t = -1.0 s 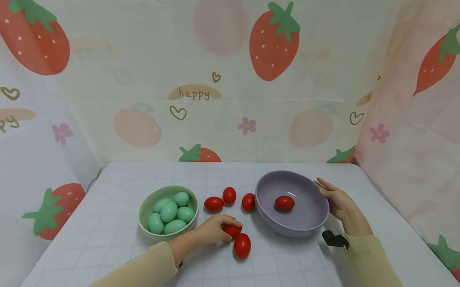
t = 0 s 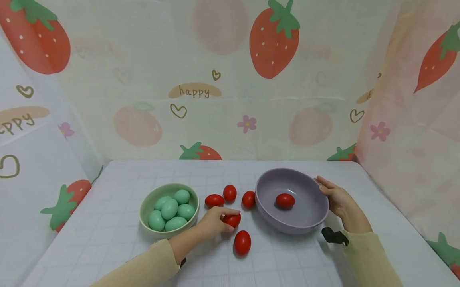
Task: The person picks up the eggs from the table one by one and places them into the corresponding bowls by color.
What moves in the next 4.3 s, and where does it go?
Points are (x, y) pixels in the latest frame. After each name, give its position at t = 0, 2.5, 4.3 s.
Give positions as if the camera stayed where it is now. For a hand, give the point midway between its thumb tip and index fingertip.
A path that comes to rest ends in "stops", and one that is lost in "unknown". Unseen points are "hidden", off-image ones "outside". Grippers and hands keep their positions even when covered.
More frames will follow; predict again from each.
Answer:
red egg: (231, 220) (292, 208) (291, 219)
left hand: (234, 215) (289, 205) (287, 212)

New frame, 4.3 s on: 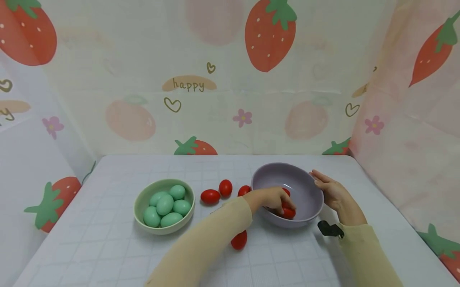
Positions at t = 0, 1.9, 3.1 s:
left hand: (282, 206) (241, 230) (238, 233)

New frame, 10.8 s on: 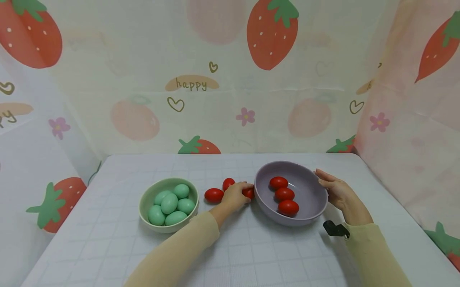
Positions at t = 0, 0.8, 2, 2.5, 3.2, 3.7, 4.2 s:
red egg: (248, 193) (244, 190) (269, 177) (286, 184) (299, 191) (309, 195) (311, 198)
left hand: (248, 189) (244, 184) (267, 174) (282, 179) (296, 186) (304, 190) (306, 194)

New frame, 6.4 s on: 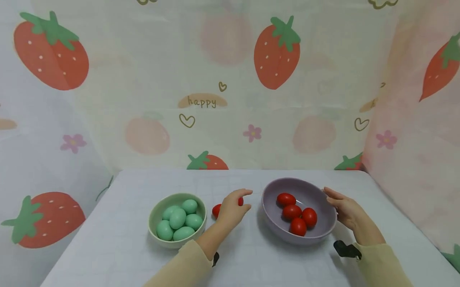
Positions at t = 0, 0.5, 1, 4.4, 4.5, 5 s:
red egg: (239, 202) (239, 202) (235, 199) (274, 194) (277, 193) (289, 194)
left hand: (248, 195) (232, 192) (233, 194) (273, 189) (276, 189) (287, 189)

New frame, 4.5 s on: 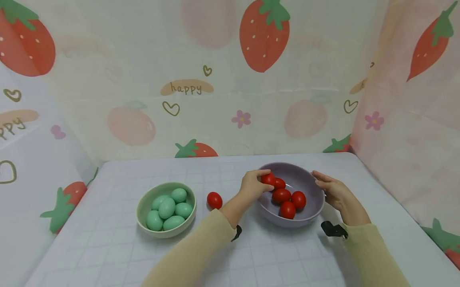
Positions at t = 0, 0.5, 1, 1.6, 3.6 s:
red egg: (267, 180) (279, 180) (293, 178) (294, 186) (290, 187)
left hand: (266, 176) (277, 175) (290, 174) (292, 182) (251, 181)

